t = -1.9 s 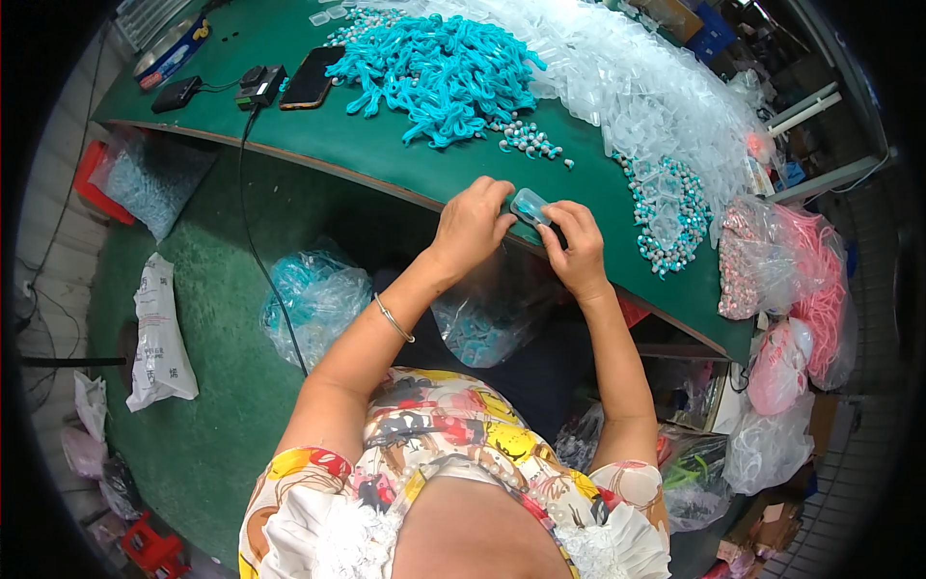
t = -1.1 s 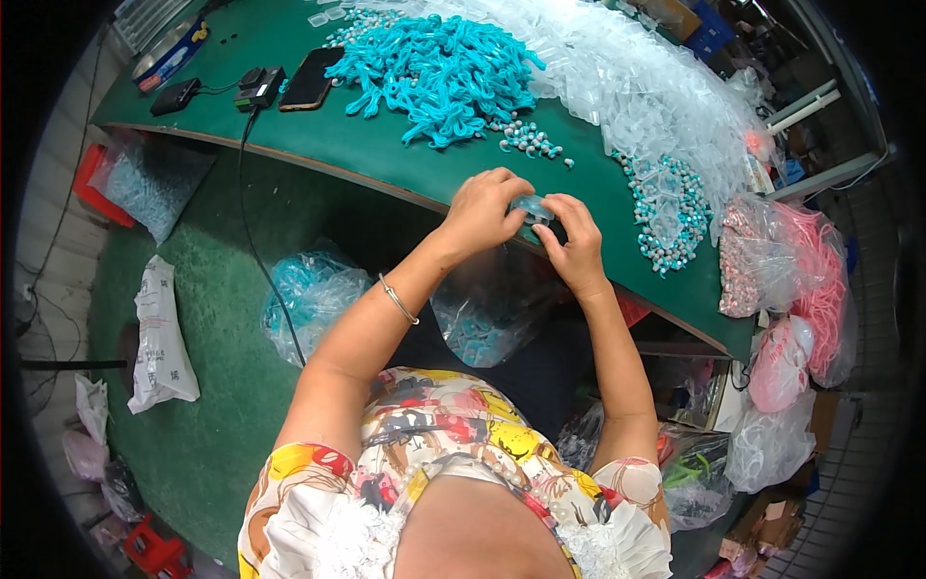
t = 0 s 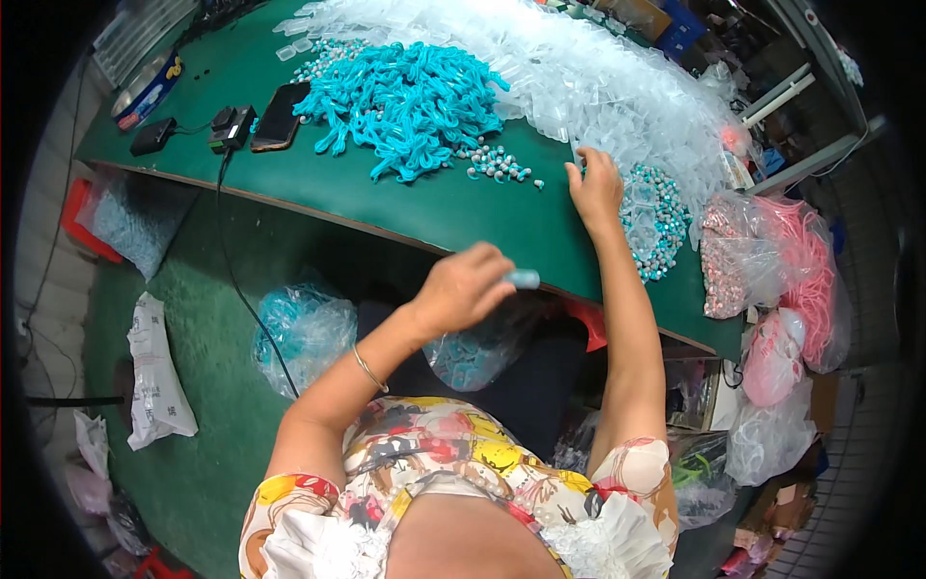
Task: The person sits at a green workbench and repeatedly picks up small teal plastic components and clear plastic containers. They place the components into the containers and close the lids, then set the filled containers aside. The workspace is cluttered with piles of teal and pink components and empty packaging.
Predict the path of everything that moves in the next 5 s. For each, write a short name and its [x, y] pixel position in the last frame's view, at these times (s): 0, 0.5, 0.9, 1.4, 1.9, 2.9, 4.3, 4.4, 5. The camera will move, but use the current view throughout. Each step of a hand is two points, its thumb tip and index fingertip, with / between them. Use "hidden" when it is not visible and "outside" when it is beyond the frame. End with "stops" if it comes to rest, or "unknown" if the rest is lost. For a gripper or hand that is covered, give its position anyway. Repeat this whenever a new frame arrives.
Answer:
clear plastic hinged case: [579, 155] [571, 204] [554, 233] [558, 236] [552, 230] [531, 230] [527, 248] [524, 247] hidden
left hand: [508, 288]/[508, 268] [527, 219]/[532, 210] [534, 185]/[534, 182] [543, 220]/[543, 213] [543, 244]/[541, 237] [519, 254]/[521, 224] [520, 248]/[512, 239] [517, 247]/[506, 241] [495, 220]/[495, 208]
right hand: [567, 164]/[575, 157] [573, 223]/[579, 215] [582, 209]/[583, 203] [587, 171]/[587, 170] [556, 246]/[560, 241] [523, 167]/[521, 163] [530, 255]/[531, 241] [527, 257]/[526, 243] [562, 185]/[565, 178]

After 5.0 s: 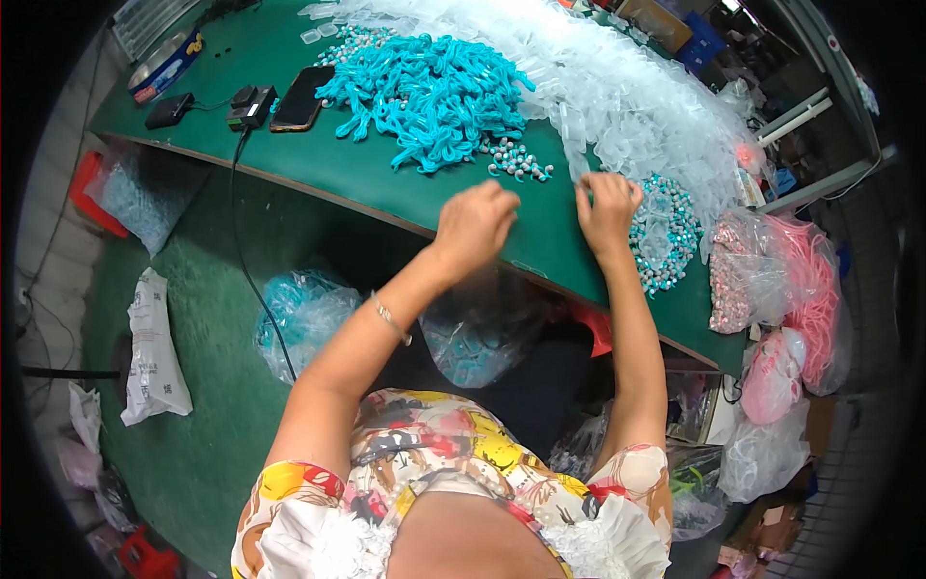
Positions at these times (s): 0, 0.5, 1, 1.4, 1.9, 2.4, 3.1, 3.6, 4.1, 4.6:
clear plastic hinged case: [580, 171] [557, 226] [557, 226] [560, 228] [550, 226] [545, 228] [545, 226] [547, 226] [548, 236] [541, 242]
teal cord bundle: hidden hidden hidden hidden hidden [510, 126] [541, 226] [547, 231] [548, 238] [541, 244]
left hand: [512, 217]/[513, 205] [514, 195]/[507, 192] [513, 198]/[514, 187] [547, 230]/[547, 219] [540, 249]/[535, 231] [536, 252]/[540, 215] [535, 251]/[535, 217] [536, 253]/[535, 216] [537, 246]/[540, 215] [536, 239]/[524, 235]
right hand: [580, 188]/[584, 181] [604, 211]/[607, 205] [605, 171]/[605, 165] [582, 234]/[583, 225] [563, 235]/[563, 228] [514, 138]/[508, 131] [557, 234]/[558, 225] [562, 213]/[561, 201] [557, 252]/[562, 230] [546, 242]/[546, 232]

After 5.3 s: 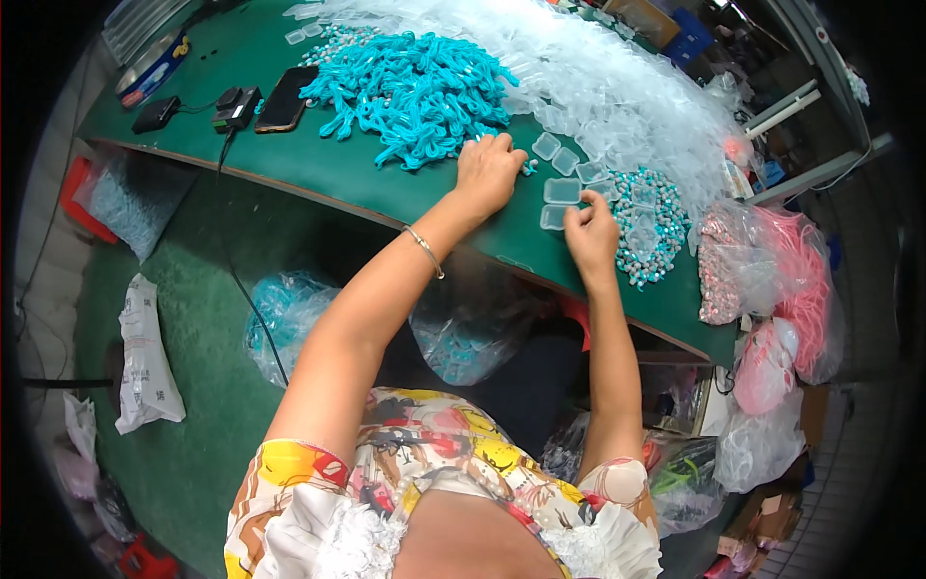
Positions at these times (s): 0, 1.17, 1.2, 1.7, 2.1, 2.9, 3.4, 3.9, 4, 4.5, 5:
clear plastic hinged case: [560, 204] [535, 223] [536, 225] [534, 223] [533, 224] [526, 226] [520, 225] [522, 226] [520, 225] [524, 234] [524, 234]
teal cord bundle: hidden hidden hidden hidden hidden [518, 153] [516, 235] [524, 237] stops
left hand: [512, 165]/[518, 159] [528, 228]/[526, 219] [530, 232]/[528, 223] [524, 233]/[521, 220] [524, 251]/[523, 222] [520, 255]/[518, 224] [513, 253]/[510, 222] [514, 254]/[511, 222] [514, 255]/[509, 224] [514, 255]/[515, 213] [514, 242]/[513, 222]
right hand: [570, 208]/[580, 196] [576, 210]/[578, 205] [574, 213]/[575, 207] [579, 213]/[580, 204] [550, 230]/[553, 230] [520, 164]/[522, 150] [536, 241]/[534, 234] [544, 223]/[538, 210] [539, 203]/[538, 191] [544, 230]/[544, 221] [531, 246]/[534, 227]

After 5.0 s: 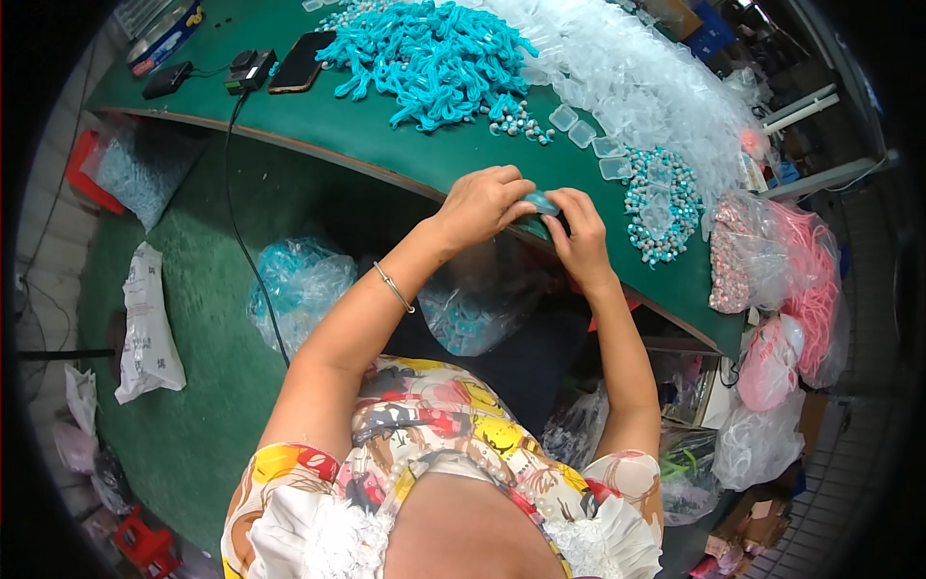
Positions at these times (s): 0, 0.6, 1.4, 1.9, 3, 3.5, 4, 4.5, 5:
clear plastic hinged case: [573, 126] [573, 126] [544, 194] [547, 196] [540, 193] stops
teal cord bundle: hidden hidden hidden hidden hidden hidden [499, 114] [529, 106] [537, 193]
left hand: [529, 210]/[529, 190] [529, 221]/[522, 206] [526, 154]/[533, 143] [528, 154]/[528, 147] [522, 195]/[522, 191] [525, 208]/[525, 191] [526, 209]/[533, 179] stops
right hand: [546, 216]/[550, 196] [557, 173]/[557, 162] [579, 204]/[572, 198] [642, 190]/[638, 185] [565, 212]/[557, 199] [552, 177]/[540, 165] [510, 108]/[501, 106] [535, 115]/[533, 103] [551, 202]/[554, 193]

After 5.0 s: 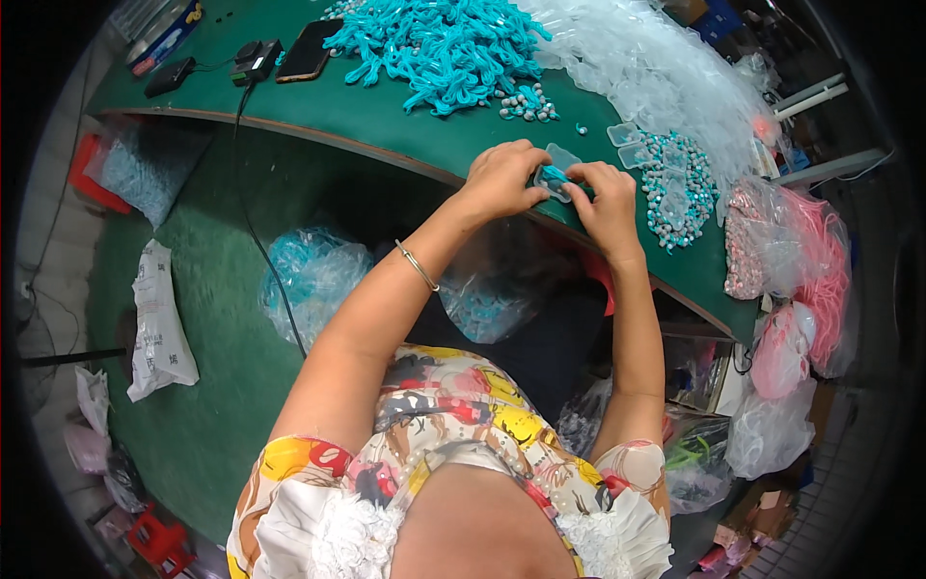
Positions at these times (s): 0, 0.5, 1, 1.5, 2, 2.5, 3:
clear plastic hinged case: [557, 174] [556, 175] [549, 184] [548, 188] [558, 223] [548, 257] hidden
clear plastic hinged case: [629, 145] [629, 145] [629, 145] [629, 145] [624, 145] [605, 163] [601, 164]
teal cord bundle: [554, 177] [555, 178] [550, 185] [557, 204] [563, 222] hidden hidden
left hand: [542, 195]/[546, 163] [542, 197]/[543, 163] [540, 195]/[546, 152] [543, 187]/[538, 176] [534, 216]/[530, 204] [548, 264]/[560, 239] [537, 169]/[544, 155]
right hand: [568, 185]/[571, 177] [576, 166]/[580, 155] [559, 201]/[565, 183] [553, 198]/[558, 182] [603, 162]/[611, 154] [591, 174]/[592, 168] [588, 177]/[588, 168]

